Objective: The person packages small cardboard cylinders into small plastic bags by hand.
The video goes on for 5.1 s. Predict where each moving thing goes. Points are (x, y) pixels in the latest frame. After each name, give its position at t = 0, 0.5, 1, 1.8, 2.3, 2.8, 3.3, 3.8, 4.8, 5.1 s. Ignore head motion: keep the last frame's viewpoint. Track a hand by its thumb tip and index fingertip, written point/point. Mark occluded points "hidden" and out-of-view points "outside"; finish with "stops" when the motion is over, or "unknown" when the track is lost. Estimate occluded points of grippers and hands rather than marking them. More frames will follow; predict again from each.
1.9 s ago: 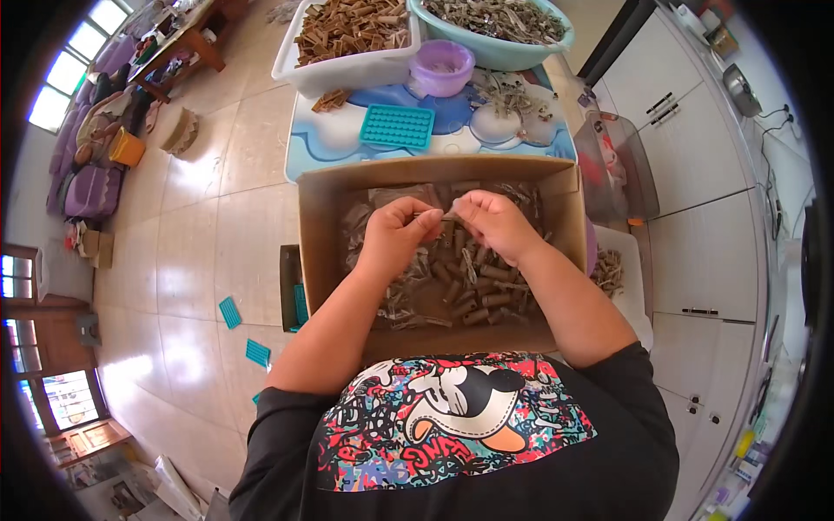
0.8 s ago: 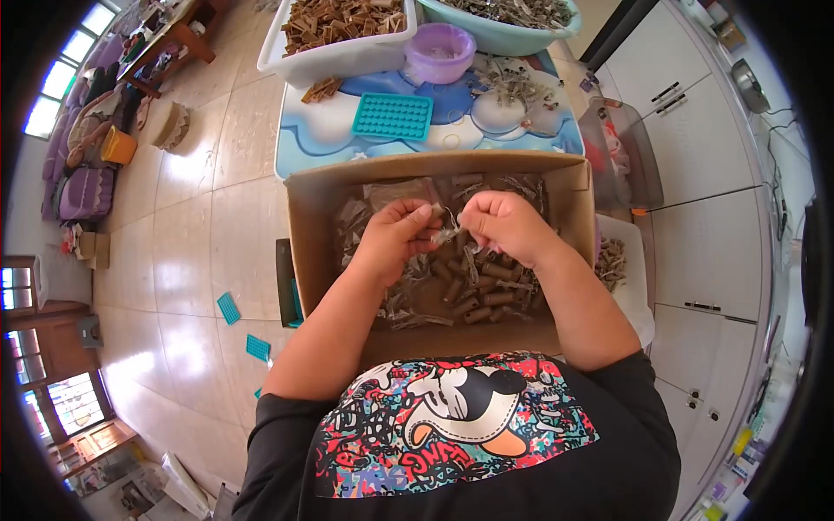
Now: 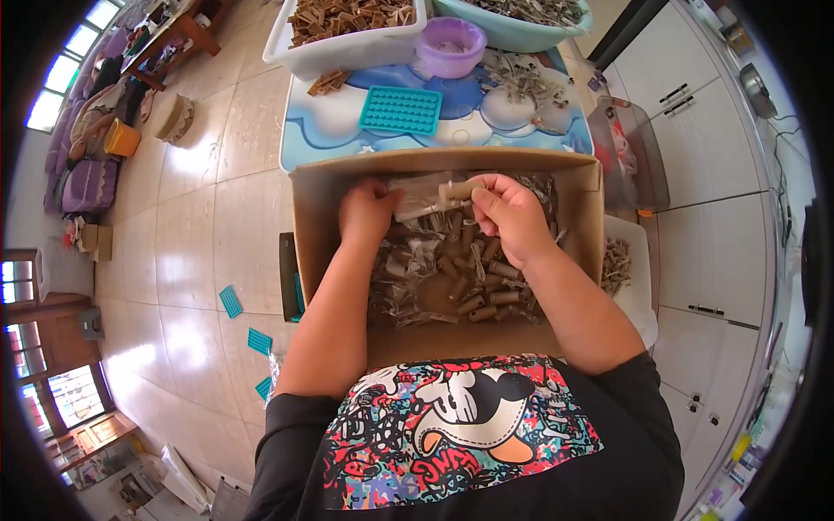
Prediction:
brown cardboard cylinder: (457, 191) (452, 188) (463, 178) (453, 210) (454, 222) (456, 224) (448, 225) (429, 234) (429, 231) (437, 239)
small clear plastic bag: (414, 195) (413, 196) (413, 186) (428, 237) (433, 246) (436, 246) (436, 235) (430, 232) (430, 229) (440, 236)
left hand: (399, 194)/(380, 193) (379, 192)/(371, 188) (397, 191)/(391, 197) (433, 232)/(435, 220) (444, 240)/(442, 228) (447, 242)/(445, 225) (447, 236)/(445, 223) (438, 218)/(439, 212) (425, 204)/(424, 207) (434, 204)/(437, 200)
right hand: (475, 194)/(468, 189) (463, 190)/(459, 189) (474, 190)/(477, 173) (468, 210)/(465, 200) (466, 221)/(464, 213) (466, 221)/(472, 217) (455, 226)/(464, 222) (454, 225)/(449, 204) (449, 219)/(445, 214) (454, 219)/(449, 216)

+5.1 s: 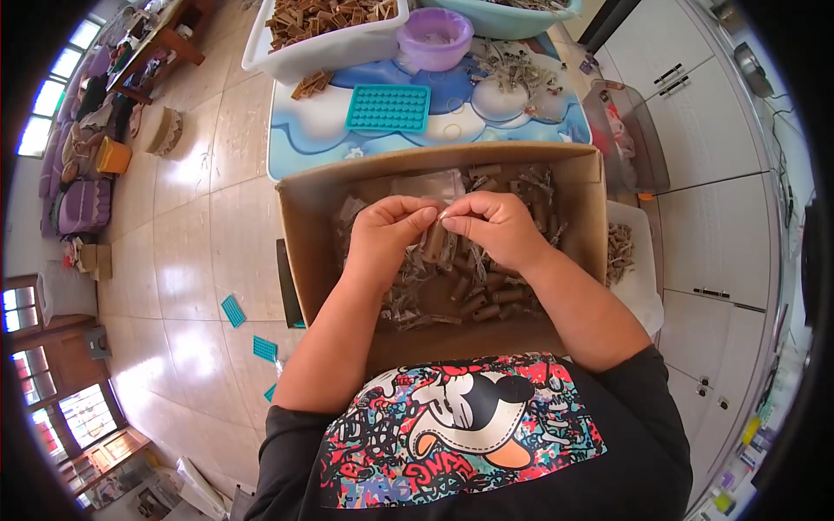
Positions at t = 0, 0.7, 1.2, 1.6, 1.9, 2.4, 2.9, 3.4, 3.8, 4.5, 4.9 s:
brown cardboard cylinder: hidden hidden hidden hidden hidden hidden hidden hidden (442, 210) (445, 208) (454, 187)
tiny clear packet of metal hardware: hidden hidden hidden hidden hidden hidden hidden (448, 208) (470, 183) (449, 224) (448, 207)
left hand: (428, 206)/(431, 201) (444, 219)/(448, 209) (426, 209)/(431, 204) (413, 215)/(426, 212) (425, 219)/(425, 198) (457, 253)/(469, 236) (462, 259)/(468, 252) (434, 200)/(436, 190) (449, 216)/(453, 200) (424, 191)/(444, 208) (400, 182)/(395, 196)
right hand: (450, 220)/(445, 217) (535, 145)/(520, 149) (465, 203)/(464, 203) (470, 199)/(464, 206) (457, 213)/(457, 213) (557, 135)/(535, 127) (521, 159)/(499, 168) (467, 207)/(468, 203) (494, 174)/(486, 183) (463, 216)/(456, 199) (471, 196)/(462, 182)

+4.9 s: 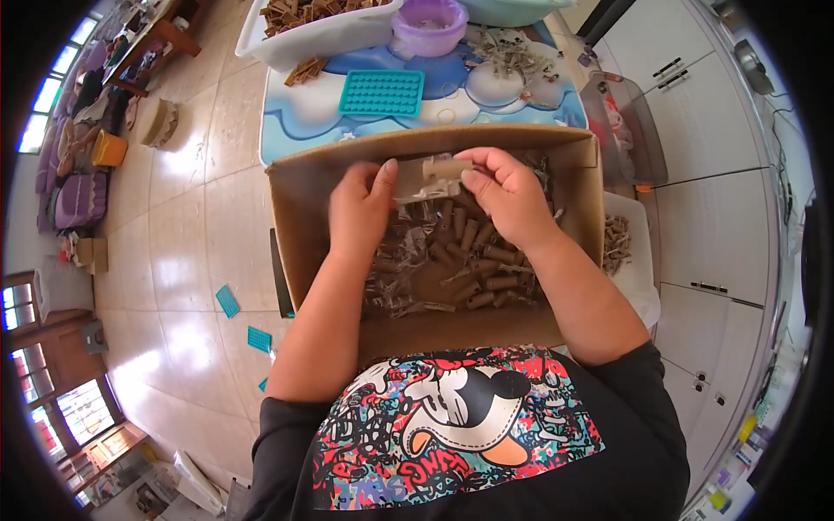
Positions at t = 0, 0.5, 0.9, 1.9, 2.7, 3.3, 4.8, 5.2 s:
brown cardboard cylinder: (447, 169) (438, 166) (447, 156) (442, 206) (420, 213) hidden (439, 228) (439, 236)
small clear plastic bag: hidden (415, 192) (395, 177) (424, 235) (421, 208) (433, 190) (447, 215) (450, 220)
left hand: (392, 165)/(387, 180) (408, 184)/(396, 183) (369, 173)/(367, 179) (431, 222)/(435, 210) (418, 187)/(427, 175) (426, 194)/(426, 179) (435, 198)/(442, 188) (436, 204)/(440, 195)
right hand: (464, 178)/(455, 165) (454, 172)/(443, 164) (462, 169)/(457, 155) (462, 204)/(450, 192) (438, 209)/(436, 183) (458, 185)/(461, 170) (449, 192)/(461, 181) (495, 146)/(501, 151)

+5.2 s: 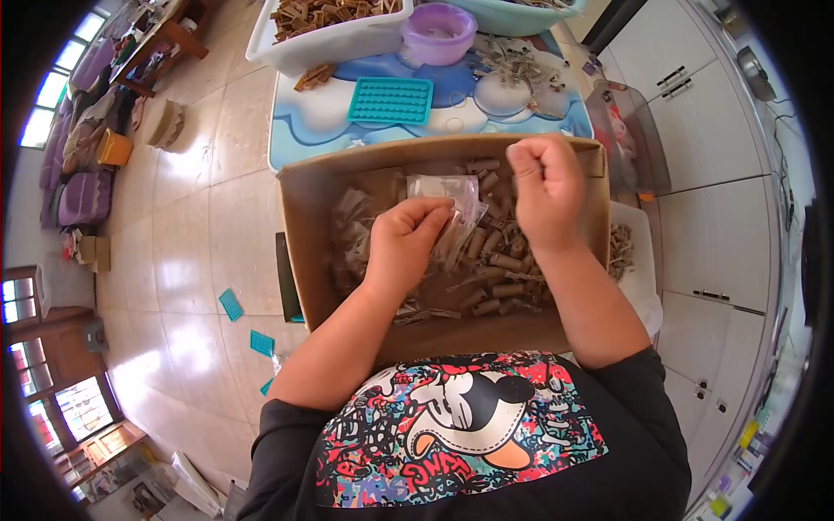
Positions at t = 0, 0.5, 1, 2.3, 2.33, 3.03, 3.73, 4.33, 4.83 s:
brown cardboard cylinder: (446, 244) (447, 238) (447, 238) (448, 229) (448, 229) (438, 226) hidden hidden hidden
small clear plastic bag: (457, 228) (456, 226) (455, 226) (446, 212) (447, 212) (442, 209) hidden hidden hidden
left hand: (443, 212)/(448, 203) (446, 209)/(453, 199) (445, 209)/(451, 199) (422, 200)/(430, 194) (422, 199)/(431, 193) (415, 199)/(406, 167) (487, 265)/(481, 248) (514, 283)/(518, 271) (462, 211)/(464, 200)
right hand: (503, 156)/(508, 161) (457, 201)/(474, 191) (455, 203)/(474, 190) (469, 193)/(465, 192) (470, 192)/(466, 191) (459, 196)/(454, 198) (513, 155)/(511, 168) (530, 135)/(512, 148) (480, 194)/(477, 195)

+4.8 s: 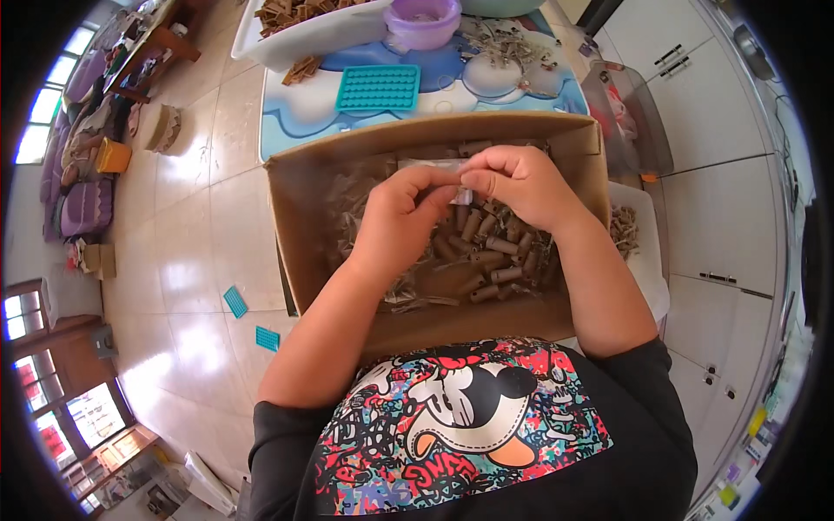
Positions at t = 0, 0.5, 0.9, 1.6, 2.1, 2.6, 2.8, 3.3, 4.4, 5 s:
brown cardboard cylinder: hidden (442, 186) (445, 192) (439, 181) (450, 161) (440, 162) (451, 156) (459, 144) (436, 184) (439, 180)
small clear plastic bag: hidden hidden hidden hidden hidden (415, 186) (391, 175) (399, 162) (423, 211) (431, 196)
tiny clear packet of metal hardware: hidden (463, 151) (468, 162) (457, 177) (470, 146) hidden hidden hidden hidden hidden
left hand: (451, 192)/(453, 182) (460, 203)/(453, 181) (451, 208)/(442, 184) (439, 183)/(447, 175) (406, 166)/(386, 171) (406, 176)/(397, 177) (372, 164)/(369, 159) (379, 161)/(377, 168) (427, 198)/(428, 188) (429, 191)/(432, 177)
right hand: (468, 173)/(466, 175) (487, 143)/(485, 142) (485, 143)/(482, 143) (457, 178)/(462, 180) (467, 162)/(465, 154) (455, 161)/(453, 161) (462, 159)/(460, 157) (471, 156)/(474, 137) (448, 187)/(448, 174) (453, 177)/(456, 166)

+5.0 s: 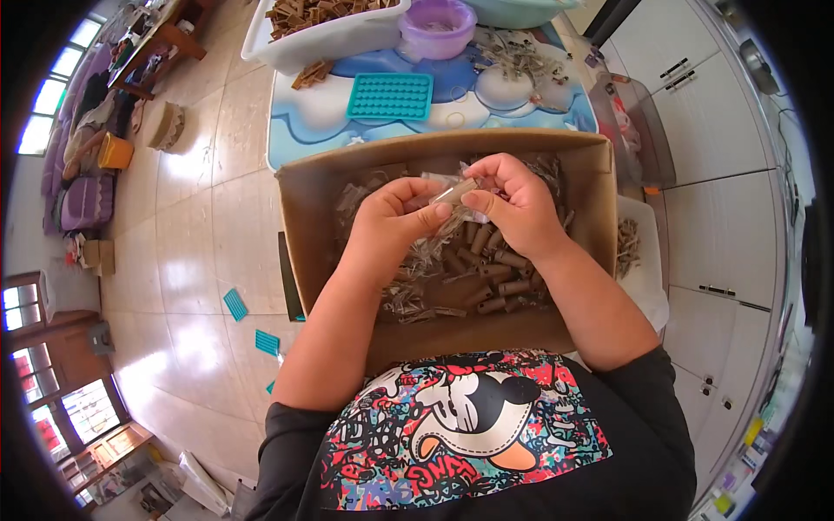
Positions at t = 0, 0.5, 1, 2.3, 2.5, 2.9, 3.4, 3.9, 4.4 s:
brown cardboard cylinder: (455, 195) (430, 211) (434, 220) (448, 219) (451, 219) (450, 223) (452, 211) (460, 184) (460, 197)
small clear plastic bag: (446, 211) (444, 197) (441, 205) (452, 207) (453, 206) (455, 210) (454, 202) (465, 177) (466, 196)
left hand: (445, 207)/(447, 192) (435, 197)/(442, 183) (434, 192)/(439, 187) (430, 186)/(434, 183) (430, 185)/(437, 184) (423, 193)/(433, 192) (422, 182)/(431, 176) (459, 207)/(445, 180) (452, 202)/(446, 190)
right hand: (470, 194)/(472, 182) (464, 207)/(459, 180) (459, 203)/(454, 192) (476, 179)/(470, 180) (476, 183)/(471, 181) (486, 177)/(477, 181) (472, 185)/(470, 192) (492, 161)/(481, 166) (477, 185)/(468, 183)

